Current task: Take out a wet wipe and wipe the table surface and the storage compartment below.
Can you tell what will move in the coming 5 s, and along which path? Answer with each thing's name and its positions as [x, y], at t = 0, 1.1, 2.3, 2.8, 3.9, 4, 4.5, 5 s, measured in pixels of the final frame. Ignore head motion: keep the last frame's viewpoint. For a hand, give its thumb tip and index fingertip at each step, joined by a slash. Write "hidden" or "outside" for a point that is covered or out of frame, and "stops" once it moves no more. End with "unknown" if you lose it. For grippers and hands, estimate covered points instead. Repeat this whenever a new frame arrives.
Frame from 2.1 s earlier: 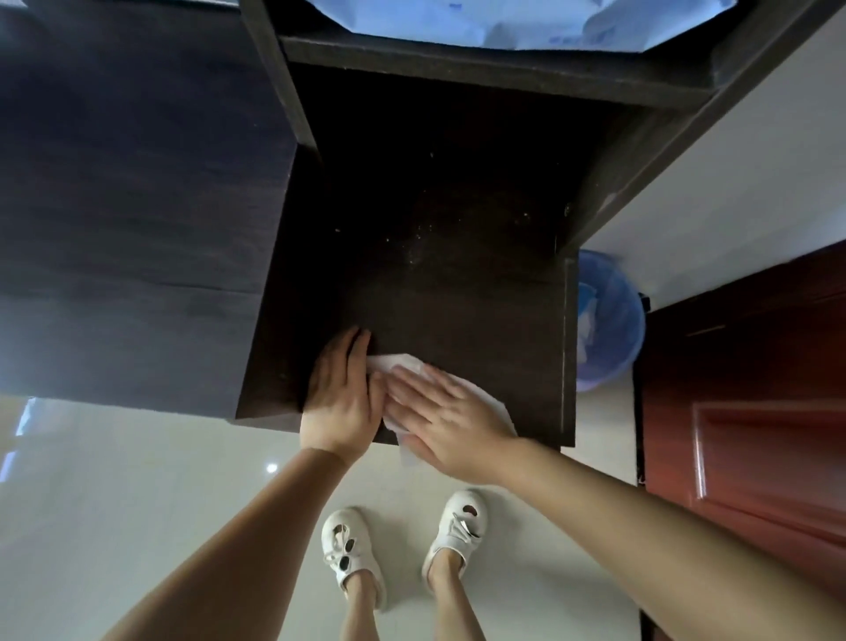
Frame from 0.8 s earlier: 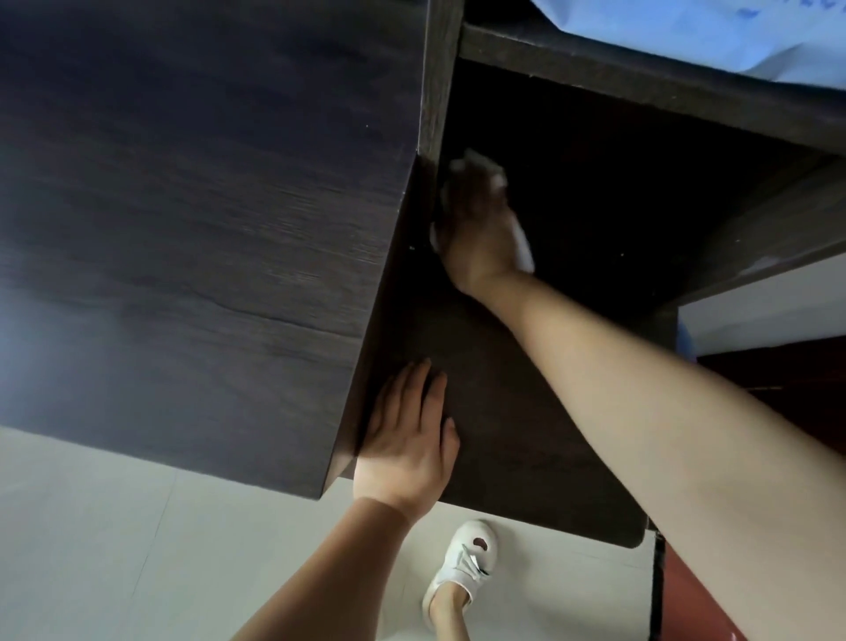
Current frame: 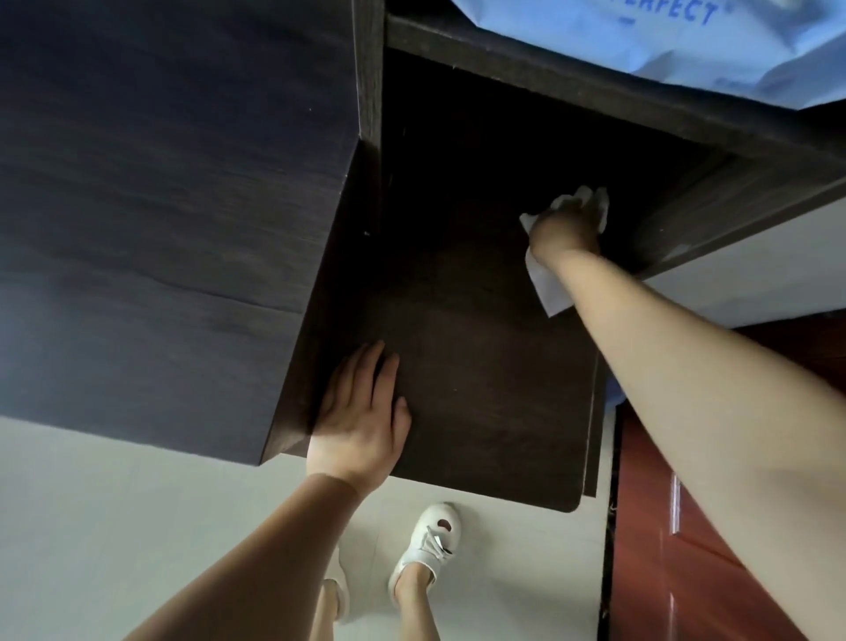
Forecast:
white wet wipe: [562, 241] [427, 271] [363, 463] [216, 449] [584, 413] [594, 355] [594, 350] [490, 309]
left hand: [396, 393]/[383, 357] [396, 394]/[385, 354] [220, 476]/[220, 417] [201, 485]/[228, 440] [410, 391]/[403, 359] stops
right hand: [547, 207]/[570, 199] [397, 289]/[379, 249] [343, 478]/[321, 435] [246, 484]/[218, 445] [551, 427]/[568, 378] [561, 362]/[584, 320] [562, 358]/[587, 320] [474, 324]/[485, 279]

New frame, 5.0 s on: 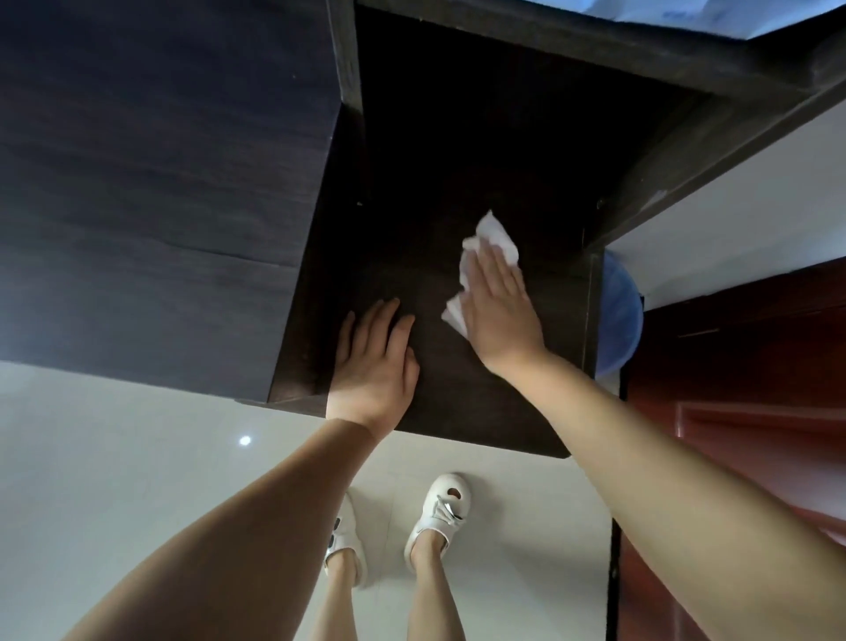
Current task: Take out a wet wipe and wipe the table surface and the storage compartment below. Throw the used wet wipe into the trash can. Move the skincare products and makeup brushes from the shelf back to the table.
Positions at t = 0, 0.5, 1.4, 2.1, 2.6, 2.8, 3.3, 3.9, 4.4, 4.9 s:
white wet wipe: [480, 267] [543, 197] outside outside [760, 309] [648, 296] [594, 318] [594, 318] hidden hidden
left hand: [405, 348]/[402, 317] [405, 347]/[402, 316] [633, 395]/[627, 349] [790, 416]/[765, 387] [656, 360]/[637, 348] [592, 375]/[582, 358] [565, 390]/[555, 371] outside/[816, 257] unknown
right hand: [466, 285]/[476, 241] [535, 217]/[550, 175] outside outside [760, 310]/[743, 302] [655, 302]/[645, 296] [599, 322]/[597, 311] outside unknown

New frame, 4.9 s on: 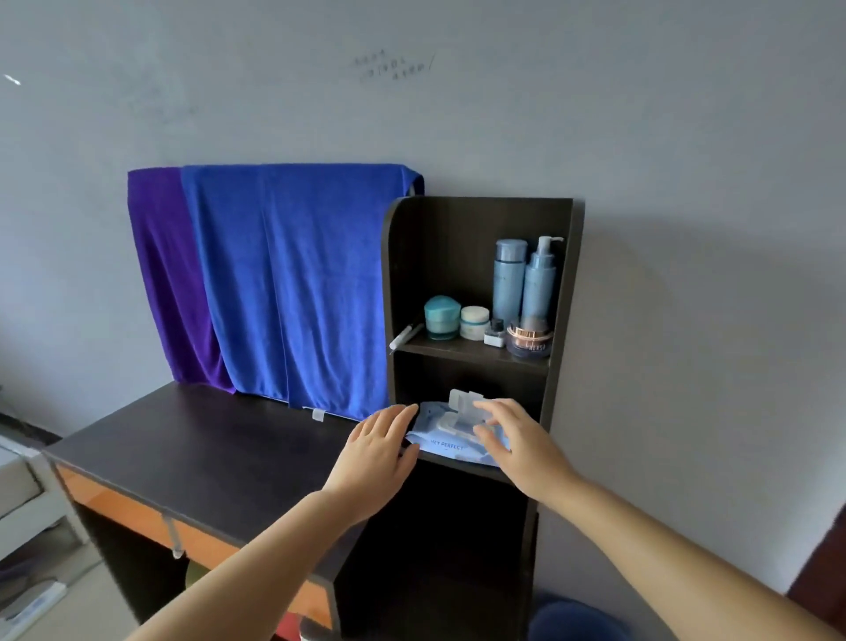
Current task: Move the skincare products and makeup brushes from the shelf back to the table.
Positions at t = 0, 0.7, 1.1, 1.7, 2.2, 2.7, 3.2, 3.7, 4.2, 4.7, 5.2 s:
small clear bottle with black cap: [494, 334] [494, 334] [494, 334] [481, 340] [434, 381] [312, 444] [353, 430] [349, 420] stops
jar with rose-gold lid: [529, 340] [529, 340] [529, 340] [519, 340] [498, 380] [356, 454] [385, 443] stops
teal cream jar: [442, 317] [442, 317] [442, 317] [442, 317] [442, 317] [442, 317] [442, 317] [442, 317] [442, 317] [447, 311] [424, 336]
left hand: [417, 443]/[416, 399] [496, 336]/[485, 319] [498, 337]/[486, 318] [490, 338]/[479, 325] [441, 391]/[439, 369] [317, 455]/[316, 441] [357, 437]/[358, 429] [347, 432]/[348, 418] [412, 325]/[416, 305] [457, 322]/[444, 289] [431, 346]/[428, 306]
right hand: [477, 424]/[471, 401] [518, 351]/[525, 310] [522, 345]/[521, 318] [492, 345]/[537, 316] [469, 395]/[508, 354] [336, 469]/[356, 441] [365, 444]/[395, 433] [354, 444]/[390, 425] [443, 336]/[441, 325] [470, 332]/[481, 316] [455, 347]/[472, 324]

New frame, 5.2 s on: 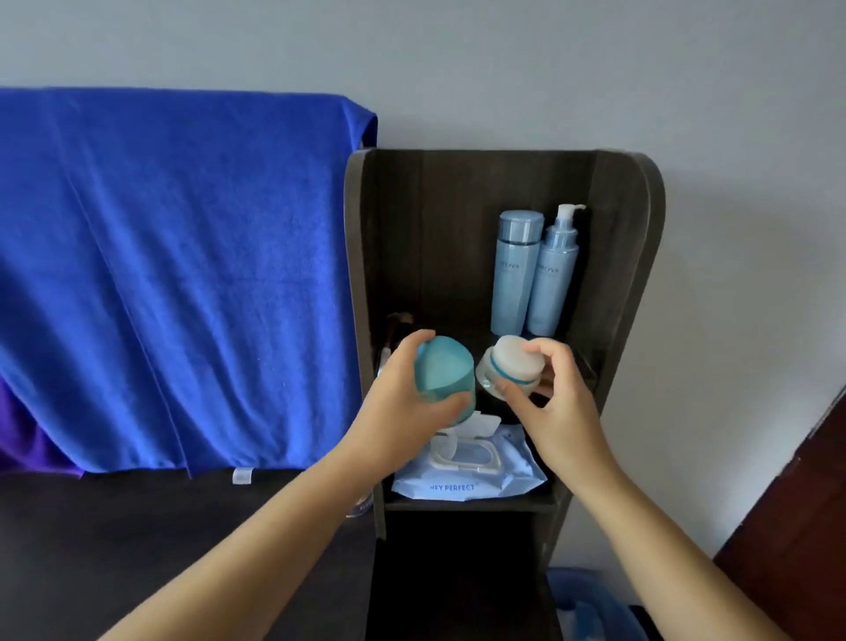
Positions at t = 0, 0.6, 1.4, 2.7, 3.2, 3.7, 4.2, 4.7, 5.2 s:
teal cream jar: [444, 375] [287, 532] [310, 517] stops
small white-lidded jar: [512, 367] [339, 536] [348, 520] stops
white-handled makeup brush: [387, 352] [387, 352] [387, 352] [374, 394] [255, 462] [280, 517] [278, 516] [278, 500] [278, 500]
green-handled makeup brush: [390, 376] [390, 376] [390, 376] [454, 378] [283, 475] [290, 506] stops
left hand: [465, 392]/[440, 327] [303, 550]/[288, 508] [305, 458]/[305, 442] [344, 447]/[348, 479] [224, 508]/[217, 528] [252, 531]/[245, 542] [254, 528]/[240, 544] [407, 401]/[395, 423] [523, 300]/[494, 269]
right hand: [495, 383]/[518, 348] [326, 553]/[346, 526] [346, 505]/[345, 493] [438, 358]/[450, 369] [289, 460]/[285, 459] [296, 480]/[306, 464] [294, 466]/[301, 463] [453, 381]/[449, 387] [541, 301]/[570, 273]

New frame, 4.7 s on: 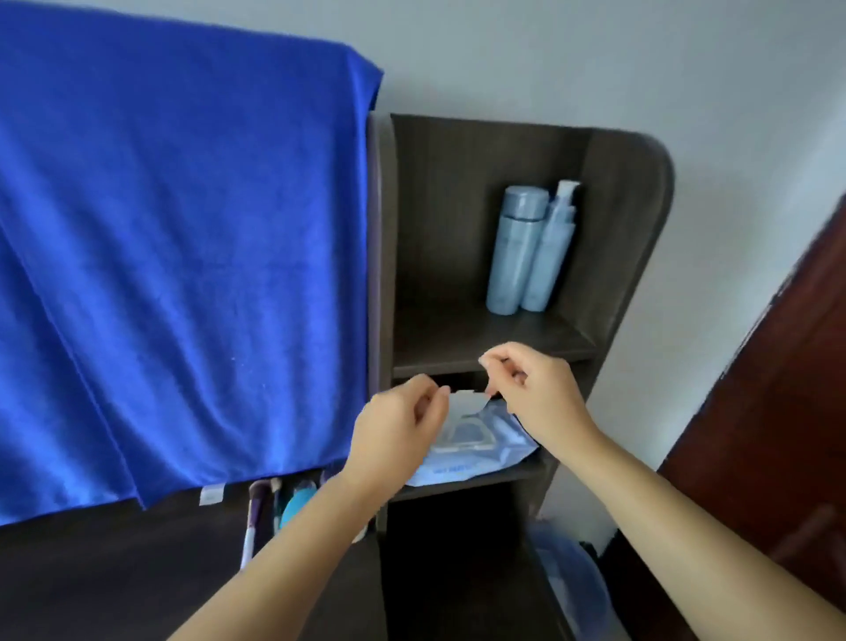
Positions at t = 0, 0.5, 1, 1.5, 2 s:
tall blue capped bottle: [516, 250] [516, 242] [505, 244] [480, 300] [116, 506]
blue pump bottle: [549, 254] [552, 243] [541, 255] [563, 294] [304, 455]
left hand: [443, 386]/[431, 410] [526, 276]/[493, 246] [521, 270]/[491, 244] [513, 326]/[475, 290] [155, 544]/[116, 506]
right hand: [485, 361]/[480, 368] [541, 276]/[563, 248] [526, 277]/[543, 262] [542, 326]/[558, 296] [264, 512]/[301, 458]

